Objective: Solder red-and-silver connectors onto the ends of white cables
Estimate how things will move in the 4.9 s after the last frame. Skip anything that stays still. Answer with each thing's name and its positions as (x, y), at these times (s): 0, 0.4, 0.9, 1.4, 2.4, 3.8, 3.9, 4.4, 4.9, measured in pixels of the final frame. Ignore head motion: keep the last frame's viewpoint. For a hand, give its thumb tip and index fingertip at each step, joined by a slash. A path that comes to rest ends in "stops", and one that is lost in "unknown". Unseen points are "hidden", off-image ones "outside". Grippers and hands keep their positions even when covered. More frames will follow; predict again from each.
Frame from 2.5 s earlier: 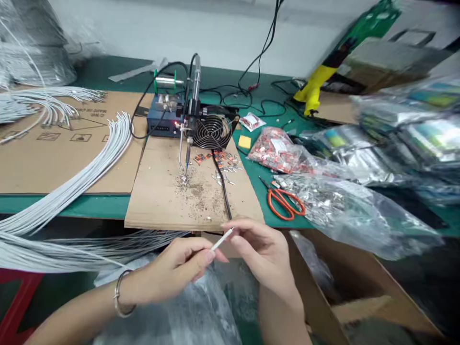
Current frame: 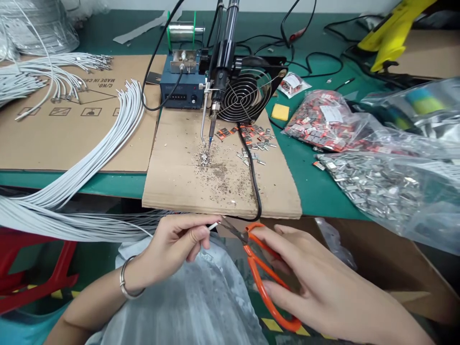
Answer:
white cable: (212, 226) (213, 226) (213, 223) (217, 228) (213, 236) (212, 229) (212, 230) (207, 227) (212, 231)
orange-handled scissors: (262, 263) (260, 255) (301, 184) (305, 183) stops
left hand: (207, 227)/(222, 218) (208, 228)/(223, 222) (213, 226)/(220, 230) (219, 227)/(220, 236) (218, 241)/(215, 248) (212, 238)/(209, 240) (211, 238)/(209, 240) (207, 227)/(209, 236) (213, 232)/(209, 247)
right hand: (260, 272)/(252, 236) (260, 261)/(250, 237) (292, 192)/(301, 186) (225, 226)/(217, 225) (216, 235)/(209, 239) (211, 228)/(213, 232) (213, 228)/(218, 233) (215, 231)/(215, 214) (214, 232)/(224, 238)

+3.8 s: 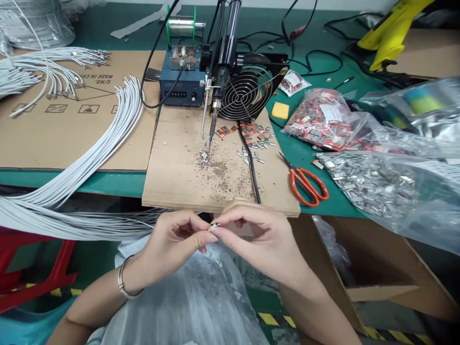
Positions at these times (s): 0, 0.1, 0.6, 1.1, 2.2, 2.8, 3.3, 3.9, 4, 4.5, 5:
white cable: (213, 227) (213, 228) (208, 226) (213, 230) (183, 210) (167, 194) (168, 177) (169, 174) stops
left hand: (213, 236)/(210, 239) (212, 237)/(210, 239) (208, 226)/(210, 234) (215, 231)/(210, 245) (187, 205)/(191, 212) (176, 179)/(175, 185) (205, 155)/(200, 159) (205, 156)/(207, 156) (206, 155)/(207, 155) stops
right hand: (212, 227)/(215, 230) (214, 227)/(219, 232) (216, 230)/(216, 212) (215, 230)/(226, 237) (265, 149)/(265, 149) (223, 133)/(220, 134) (217, 148)/(220, 149) (211, 150)/(213, 150) (211, 150)/(214, 150) stops

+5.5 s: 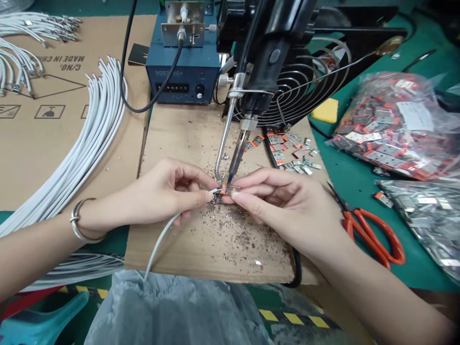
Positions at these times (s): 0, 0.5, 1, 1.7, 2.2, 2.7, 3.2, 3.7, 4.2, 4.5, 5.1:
white cable: (162, 234) (159, 235) (154, 242) (152, 241) (153, 244) (154, 245) (155, 246) (156, 244) (157, 247) stops
left hand: (216, 200)/(216, 199) (211, 199)/(211, 200) (214, 197)/(211, 201) (212, 197)/(211, 200) (213, 197)/(210, 201) (211, 201)/(210, 203) (211, 201)/(211, 203) (210, 199)/(208, 201) (210, 198)/(206, 202) (210, 202)/(209, 204) (210, 203)/(209, 205)
right hand: (227, 200)/(232, 188) (229, 204)/(231, 187) (230, 194)/(233, 190) (231, 197)/(234, 191) (232, 199)/(232, 191) (228, 199)/(232, 193) (229, 206)/(232, 192) (226, 208)/(233, 192) (226, 205)/(233, 198) (230, 203)/(233, 198) (230, 210)/(232, 197)

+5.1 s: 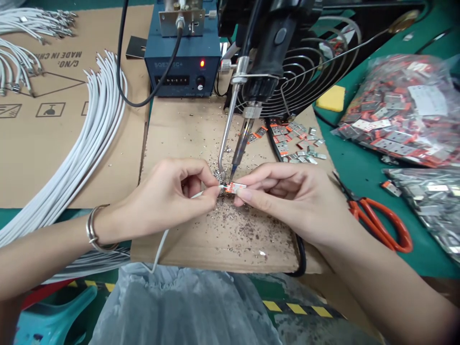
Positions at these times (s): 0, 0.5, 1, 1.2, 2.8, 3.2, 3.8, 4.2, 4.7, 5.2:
white cable: hidden hidden hidden hidden (0, 143) (77, 210) (227, 340) (224, 324) (212, 298) outside
left hand: (213, 195)/(212, 198) (213, 194)/(212, 197) (212, 195)/(213, 198) (211, 198)/(213, 200) outside/(26, 167) unknown
right hand: (234, 202)/(236, 189) (232, 206)/(234, 188) (229, 208)/(232, 188) (232, 213)/(233, 193) unknown

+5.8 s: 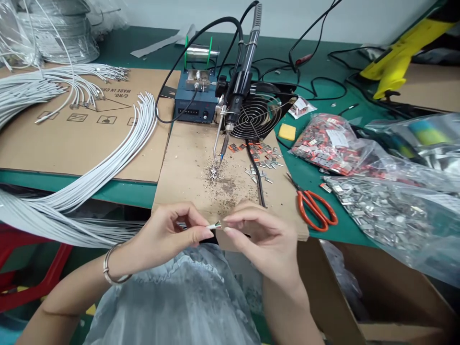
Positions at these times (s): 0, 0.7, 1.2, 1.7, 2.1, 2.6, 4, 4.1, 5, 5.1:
white cable: (212, 227) (168, 203) (160, 193) (161, 186) (162, 183) (163, 187) stops
red-and-silver connector: hidden hidden hidden (250, 150) (237, 171) (232, 191) (229, 178) (227, 180) (230, 180) (233, 175)
left hand: (214, 231)/(204, 235) (194, 185)/(183, 194) (208, 176)/(206, 179) (212, 177)/(208, 182) (215, 171)/(211, 179) (216, 178)/(212, 187) (218, 174)/(214, 183) (219, 175)/(213, 186) (217, 176)/(213, 187) (216, 174)/(214, 183)
right hand: (225, 224)/(227, 221) (252, 149)/(245, 149) (238, 144)/(243, 150) (249, 151)/(255, 153) (235, 172)/(225, 170) (228, 197)/(226, 184) (227, 178)/(227, 182) (226, 181)/(224, 184) (231, 182)/(228, 180) (233, 180)/(228, 174)

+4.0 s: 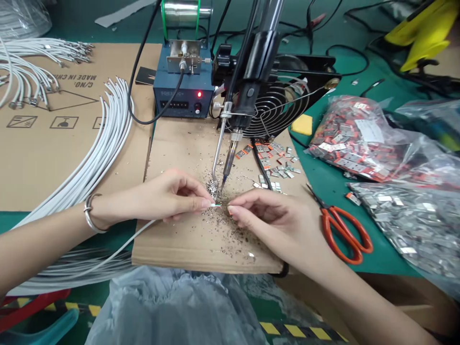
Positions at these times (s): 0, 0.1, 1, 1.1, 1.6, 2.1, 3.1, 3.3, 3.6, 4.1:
red-and-silver connector: (231, 207) (230, 209) (234, 209) (237, 201) (225, 190) stops
left hand: (216, 206)/(211, 211) (218, 208)/(211, 217) (216, 210)/(210, 218) (215, 207)/(211, 211) (213, 194)/(212, 199) (213, 191)/(214, 197) (215, 190)/(215, 198) stops
right hand: (230, 208)/(229, 210) (228, 212)/(226, 213) (235, 212)/(231, 210) (238, 210)/(231, 199) (223, 192)/(223, 186) (224, 190)/(224, 186) (227, 191)/(226, 187) stops

